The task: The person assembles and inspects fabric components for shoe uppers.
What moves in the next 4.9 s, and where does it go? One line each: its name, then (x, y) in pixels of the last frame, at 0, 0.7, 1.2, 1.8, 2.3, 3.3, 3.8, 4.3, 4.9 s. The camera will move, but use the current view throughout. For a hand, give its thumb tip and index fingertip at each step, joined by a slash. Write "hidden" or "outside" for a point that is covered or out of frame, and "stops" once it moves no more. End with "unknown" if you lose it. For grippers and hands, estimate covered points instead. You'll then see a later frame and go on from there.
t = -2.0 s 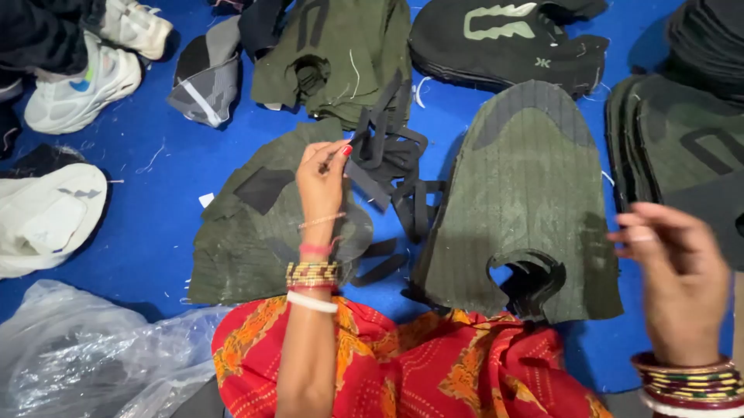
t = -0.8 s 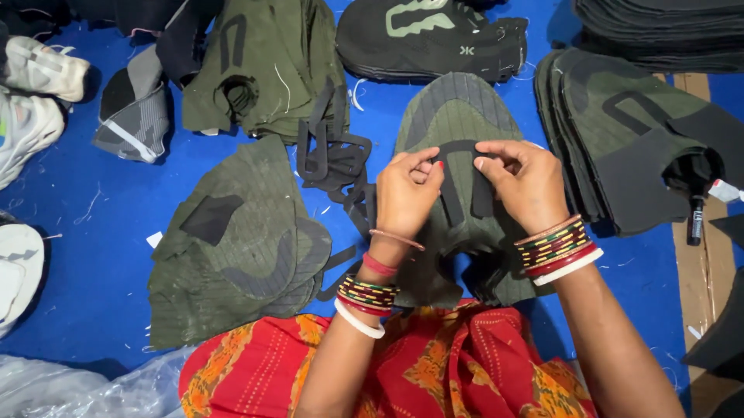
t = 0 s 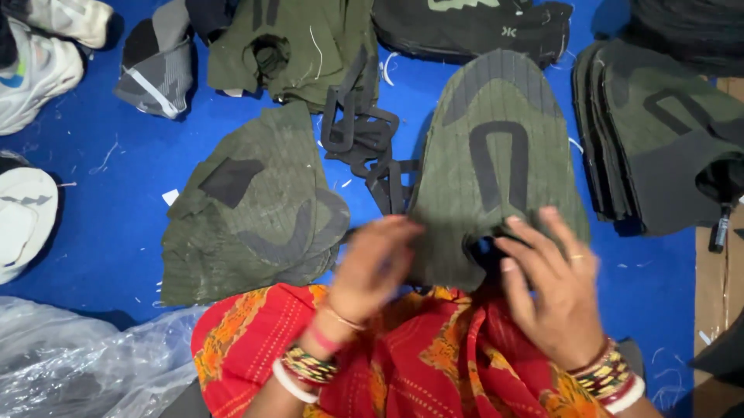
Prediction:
olive green shoe upper: (252, 197) (265, 197) (257, 199) (262, 198) (264, 198) (273, 192) outside (356, 215) (427, 180)
left hand: (408, 255)/(413, 226) (311, 255)/(303, 230) (313, 251)/(294, 227) (275, 232)/(275, 238) (322, 237)/(303, 230) (258, 207)/(252, 196) outside (314, 298)/(200, 200) (463, 312)/(410, 257)
right hand: (508, 265)/(503, 242) (334, 282)/(327, 245) (344, 282)/(321, 246) (345, 277)/(321, 247) (347, 275)/(323, 245) (325, 279)/(313, 255) (325, 271)/(322, 254) (394, 211)/(383, 167) (476, 217)/(467, 189)

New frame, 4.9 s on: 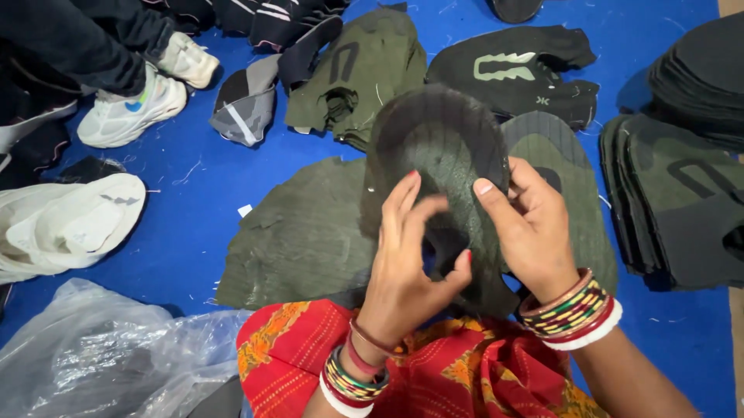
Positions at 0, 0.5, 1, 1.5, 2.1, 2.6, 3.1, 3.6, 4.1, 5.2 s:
olive green shoe upper: (442, 168) (493, 166) (506, 146) (460, 186) (470, 191) (469, 167) (476, 153) (481, 125) (477, 126) (512, 67)
left hand: (468, 255)/(432, 198) (402, 230)/(397, 229) (385, 243)/(390, 238) (477, 247)/(445, 234) (463, 254)/(458, 248) (463, 281)/(458, 278) (472, 269)/(470, 260) (452, 255)/(456, 203) (470, 258)/(480, 217) (452, 183)/(449, 198)
right hand: (479, 188)/(472, 171) (500, 191)/(510, 163) (532, 180)/(564, 149) (516, 203)/(528, 176) (516, 206)/(517, 163) (541, 140)/(546, 111) (542, 114)/(555, 93) (548, 91)/(565, 64) (542, 80)/(556, 58) (599, 29)/(628, 11)

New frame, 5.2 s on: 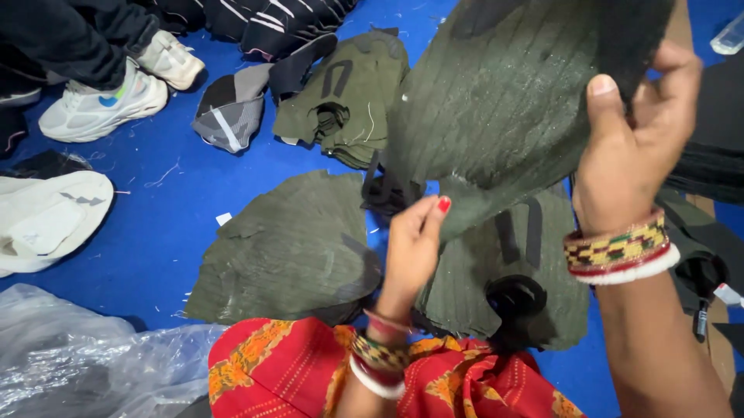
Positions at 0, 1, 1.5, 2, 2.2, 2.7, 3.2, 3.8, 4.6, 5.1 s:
olive green shoe upper: (511, 99) (536, 219) (501, 239) (500, 238) (507, 234) stops
black U-shaped strip: hidden hidden hidden hidden hidden (407, 244) (407, 244) (408, 257) (417, 250) (518, 228)
left hand: (449, 203)/(444, 217) (468, 202)/(472, 172) (457, 243)/(440, 212) (467, 228)/(464, 191) (500, 234)/(497, 209) (389, 196)/(386, 177) (390, 241)/(375, 224) (393, 245)/(398, 234) (401, 241)/(406, 235) (499, 206)/(503, 196)
right hand: (597, 73)/(624, 60) (601, 161)/(603, 135) (539, 197)/(558, 185) (562, 248)/(552, 231) (561, 268)/(572, 247) (604, 357)/(612, 350) (612, 341)/(617, 345) (451, 232)/(448, 204) (452, 236)/(446, 223) (543, 206)/(543, 199)

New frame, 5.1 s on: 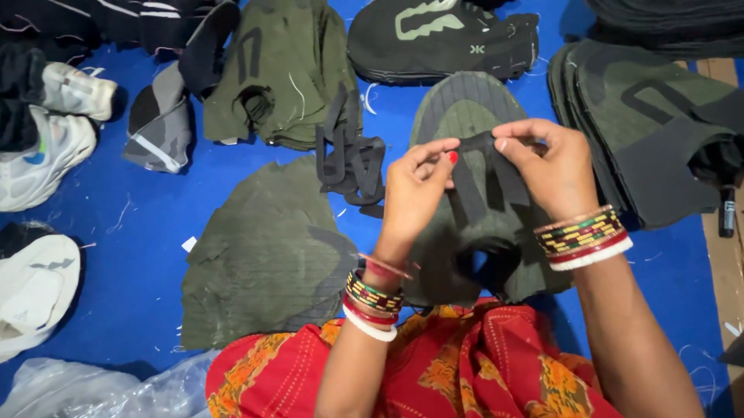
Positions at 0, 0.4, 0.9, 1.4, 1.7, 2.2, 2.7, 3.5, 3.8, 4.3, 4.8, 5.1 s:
black U-shaped strip: (485, 172) (473, 162) (475, 164) (469, 158) (483, 164) (483, 164) (483, 164) (483, 164) (483, 164) (483, 164) hidden hidden
olive green shoe upper: (265, 258) (265, 258) (265, 258) (265, 258) (265, 258) (265, 258) (250, 255) (3, 281) outside (346, 242) (513, 152) (502, 154)
left hand: (452, 158)/(455, 144) (447, 153)/(450, 137) (447, 163)/(449, 143) (462, 172)/(449, 142) (472, 209)/(456, 158) (340, 284)/(310, 252) (327, 279)/(320, 269) outside outside (340, 281)/(261, 237) (449, 196)/(420, 137) (444, 196)/(419, 150)
right hand: (501, 145)/(500, 135) (492, 137)/(490, 125) (489, 145)/(486, 132) (488, 173)/(484, 146) (483, 210)/(481, 165) (352, 294)/(351, 281) (341, 325)/(340, 311) (330, 328)/(307, 293) (289, 335)/(288, 245) (462, 309)/(413, 244) (576, 165)/(563, 116) (553, 168)/(553, 121)

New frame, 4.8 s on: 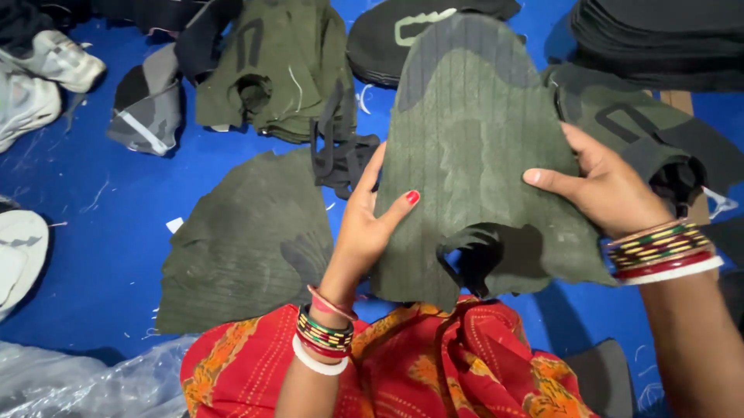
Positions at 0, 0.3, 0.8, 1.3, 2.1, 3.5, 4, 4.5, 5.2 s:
olive green shoe upper: (477, 163) (468, 166) (459, 178) (479, 181) stops
black U-shaped strip: (340, 271) (340, 271) (340, 271) (360, 258) (402, 250) (466, 162) (486, 166) stops
olive green shoe upper: (250, 242) (250, 242) (250, 242) (250, 242) (250, 242) (250, 242) (250, 242) (250, 242) (265, 233)
left hand: (416, 199)/(393, 143) (414, 200)/(393, 156) (410, 208)/(393, 185) (362, 256)/(356, 237) (312, 268)/(312, 253) (448, 144)/(445, 135) (469, 204)/(459, 155) (332, 289)/(304, 265) (329, 292)/(317, 288)
right hand: (530, 178)/(522, 134) (512, 181)/(515, 139) (507, 192)/(510, 159) (595, 240)/(601, 231) (420, 290)/(399, 266) (481, 147)/(484, 130) (485, 213)/(486, 169) (375, 299)/(368, 287) (348, 302)/(338, 289)

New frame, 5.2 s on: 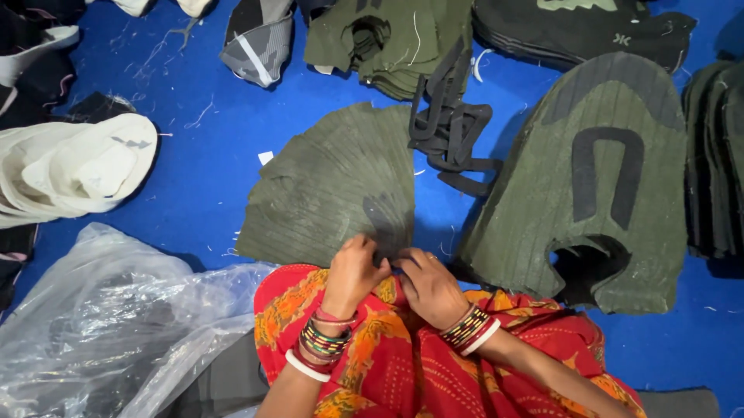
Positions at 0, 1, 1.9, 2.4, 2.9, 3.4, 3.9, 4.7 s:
olive green shoe upper: (334, 188) (121, 185) (403, 351) (651, 222) (611, 209) (606, 198) stops
black U-shaped strip: hidden hidden hidden hidden (505, 158) (505, 158) (488, 132) (678, 287)
left hand: (385, 262)/(374, 255) (19, 229)/(47, 243) (287, 258)/(281, 188) (543, 253)/(533, 169) (534, 234)/(519, 168) (474, 217)/(473, 194) (488, 130)/(478, 121) (563, 258)/(568, 222)
right hand: (404, 278)/(397, 262) (384, 291)/(383, 248) (570, 390)/(521, 345) (726, 269)/(733, 199) (665, 236)/outside outside outside (615, 257)/(611, 244)

